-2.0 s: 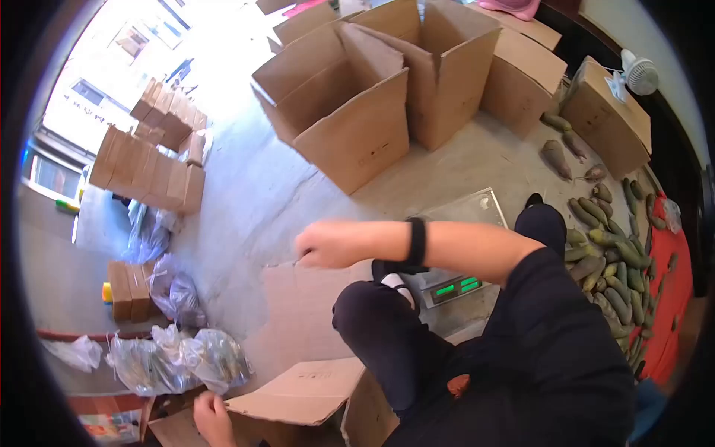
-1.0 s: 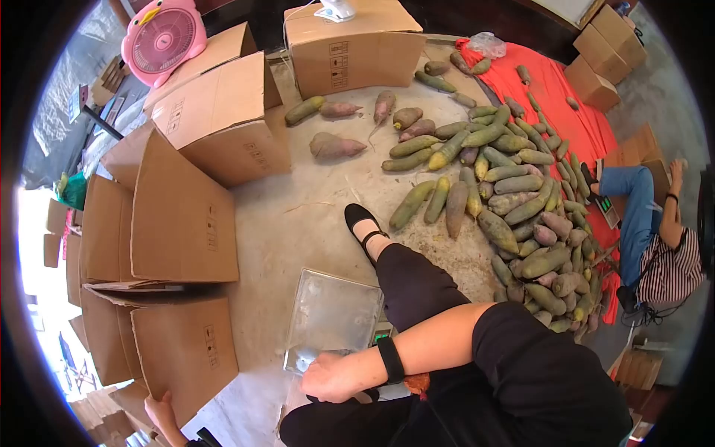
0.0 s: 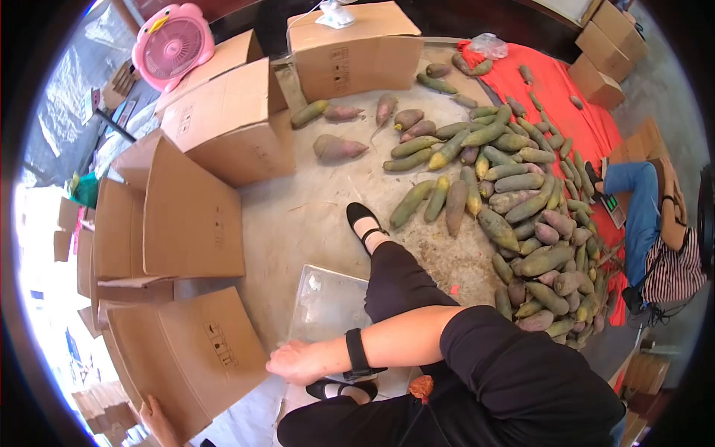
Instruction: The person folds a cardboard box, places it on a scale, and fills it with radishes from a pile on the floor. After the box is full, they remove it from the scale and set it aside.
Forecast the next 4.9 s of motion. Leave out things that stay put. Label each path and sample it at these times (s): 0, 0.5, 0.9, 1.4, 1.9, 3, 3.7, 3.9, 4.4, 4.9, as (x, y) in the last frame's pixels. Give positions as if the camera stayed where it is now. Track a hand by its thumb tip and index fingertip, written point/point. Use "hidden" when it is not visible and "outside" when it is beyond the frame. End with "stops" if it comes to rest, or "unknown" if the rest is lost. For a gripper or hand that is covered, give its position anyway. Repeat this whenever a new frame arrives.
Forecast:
open cardboard box: (184, 355) (187, 369) (209, 383) (257, 403) (289, 382) (396, 387) (405, 391) (407, 390) (396, 389) (380, 384)
left hand: (154, 396)/(153, 394) (141, 410)/(151, 417) (145, 425)/(156, 433) outside outside outside/(402, 440) outside outside/(391, 445) outside outside
right hand: (293, 376)/(287, 369) (289, 377)/(274, 370) (294, 375)/(283, 370) (339, 382)/(338, 372) (378, 356)/(366, 353) (396, 356)/(389, 353) (420, 372)/(408, 361) (459, 305)/(451, 298) (475, 249)/(472, 244) (495, 277)/(496, 275)

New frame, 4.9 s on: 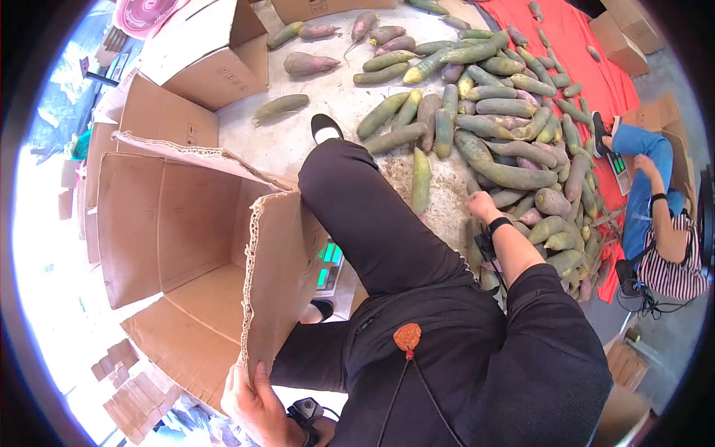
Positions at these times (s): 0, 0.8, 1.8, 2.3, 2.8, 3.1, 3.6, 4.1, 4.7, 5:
open cardboard box: (212, 263) (207, 238) (187, 262) (173, 247) (198, 247) (205, 236) (205, 220) (185, 236) (199, 277) (200, 276)
green radish with yellow tip: (420, 181) (410, 161) outside (196, 306) (248, 208) stops
slender dull green radish: (394, 139) (394, 139) (394, 139) (394, 139) (394, 139) (394, 139) (387, 152) (404, 156) (148, 228) hidden
left hand: (256, 367)/(250, 358) (255, 354)/(249, 344) (260, 368)/(249, 346) (260, 367)/(249, 349) (252, 361)/(245, 345) (244, 356)/(242, 351) (235, 350)/(235, 337) (244, 357)/(236, 341) (261, 361)/(247, 345) (259, 361)/(245, 345)
right hand: (464, 203)/(467, 202) (415, 180)/(431, 170) (350, 32)/outside (219, 276)/(186, 264) (368, 71)/(369, 65) (424, 132)/(419, 122) (417, 154)/(414, 145) (418, 159)/(422, 165) (184, 231)/(175, 179) (201, 262)/(190, 240)

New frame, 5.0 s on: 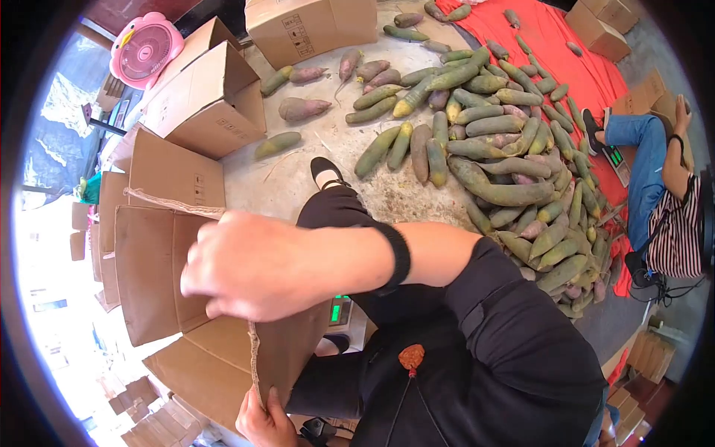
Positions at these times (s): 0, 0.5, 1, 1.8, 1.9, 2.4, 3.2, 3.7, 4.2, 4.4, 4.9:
open cardboard box: (218, 318) (231, 299) (222, 287) (213, 322) (213, 321) (218, 323) (238, 302) (242, 306) (235, 300) (220, 312) (207, 326)
large dark green radish: (499, 190) (499, 190) (527, 191) (451, 157) (423, 141) (102, 375) hidden hidden hidden hidden hidden
long yellow-green radish: hidden hidden hidden hidden hidden hidden hidden (558, 236) (548, 213) (530, 216) (408, 135)
right hand: (218, 308)/(208, 291) (449, 170)/(449, 164) (496, 192)/(495, 188) (463, 148)/(468, 125) (446, 129)/(451, 100) (180, 281)/(124, 233) (347, 197)/(341, 190) (525, 228)/(530, 219) (537, 236)/(539, 227) (532, 211)/(538, 195) (492, 107)/(474, 73)

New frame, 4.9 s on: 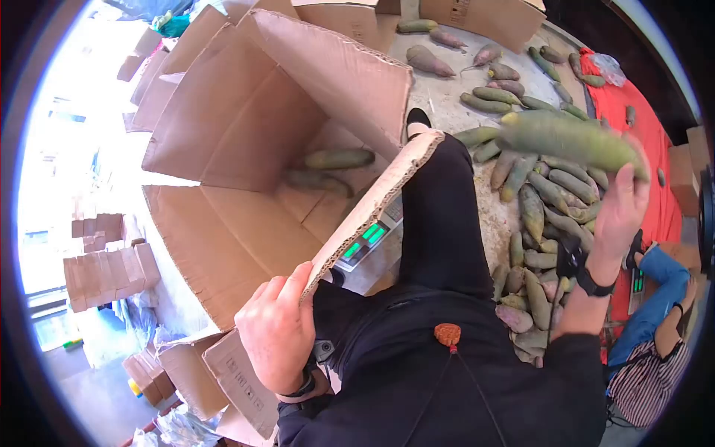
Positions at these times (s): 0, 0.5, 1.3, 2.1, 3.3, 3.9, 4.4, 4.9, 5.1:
open cardboard box: (279, 173) (312, 171) (330, 180) (279, 174) (315, 175) (319, 179) (317, 176) (306, 176) (302, 168)
long yellow-green radish: (570, 140) hidden hidden (316, 173) stops
olive green radish: (537, 299) (536, 296) (534, 291) (527, 201) hidden hidden hidden hidden (307, 212)
left hand: (310, 287)/(302, 270) (309, 286)/(301, 268) (308, 280)/(304, 271) (309, 287)/(304, 267) (304, 282)/(297, 268) (298, 279)/(292, 268) (301, 279)/(297, 274) stops
right hand: (629, 164)/(627, 136) (460, 140)/(475, 96) (533, 300)/(552, 294) (519, 224)/(529, 208) (545, 183)/(548, 180) (540, 288)/(545, 282) (555, 278)/(558, 275) (541, 288)/(550, 283) (544, 285)/(551, 281)

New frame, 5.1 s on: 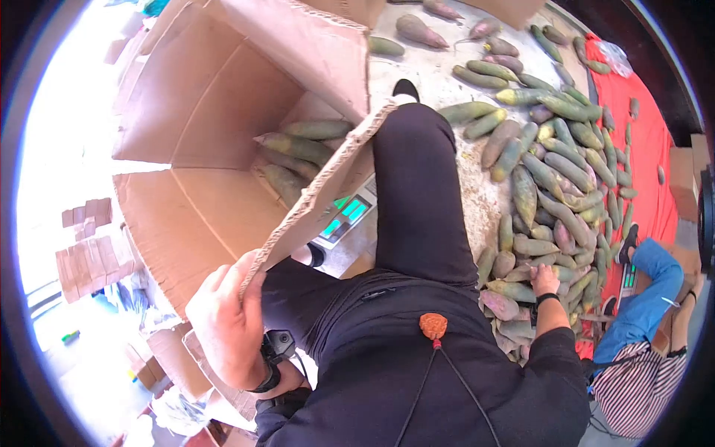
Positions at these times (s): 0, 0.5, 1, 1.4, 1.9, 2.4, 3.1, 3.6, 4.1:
open cardboard box: (251, 151) (227, 164) (249, 177) (271, 172) (268, 173) (227, 182) (234, 189) (266, 187) (279, 172)
grey-purple radish: (544, 268) (540, 189) (279, 23) (278, 68) (281, 124) (287, 173) stops
plump pink-purple radish: (499, 304) (499, 304) (499, 304) (499, 304) (492, 298) (504, 274) (261, 76) hidden hidden
thick grey-green radish: hidden hidden hidden hidden hidden hidden (515, 282) (515, 282) (538, 264)
left hand: (256, 275)/(250, 257) (259, 278)/(251, 263) (263, 285)/(260, 261) (260, 277)/(253, 265) (261, 281)/(258, 266) (266, 292)/(259, 265) (266, 289)/(261, 266) (265, 282)/(258, 266) (261, 280)/(255, 263)
right hand: (533, 273)/(541, 270) (546, 194)/(549, 183) outside (516, 199)/(521, 192) (487, 309)/(495, 294) (501, 281)/(510, 268) (258, 63)/outside (515, 151)/(520, 139) (506, 274)/(505, 266)

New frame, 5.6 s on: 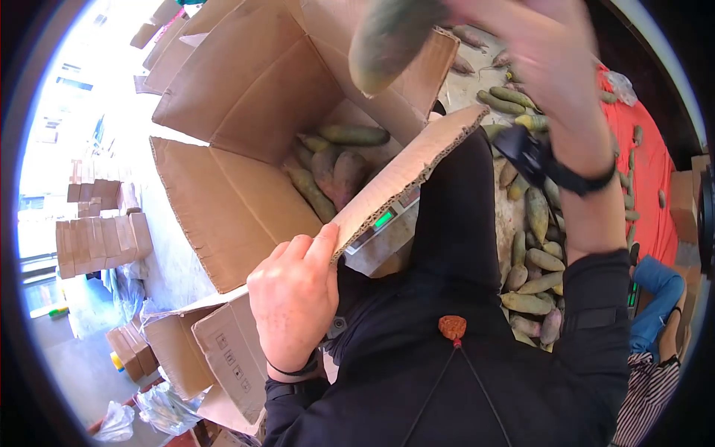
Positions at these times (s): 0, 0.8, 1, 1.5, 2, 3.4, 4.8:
open cardboard box: (302, 140) (359, 145) (367, 149) (364, 146) (335, 140) stops
thick grey-green radish: (391, 39) (381, 116) stops
pale green tapered radish: (526, 303) (526, 303) (526, 303) (537, 303) (536, 303) (415, 120) (402, 138)
right hand: outside (536, 246)/(538, 241) (523, 287)/(524, 282) (506, 304)/(505, 299) (514, 305)/(513, 294) (488, 9)/outside (492, 304)/(505, 293)

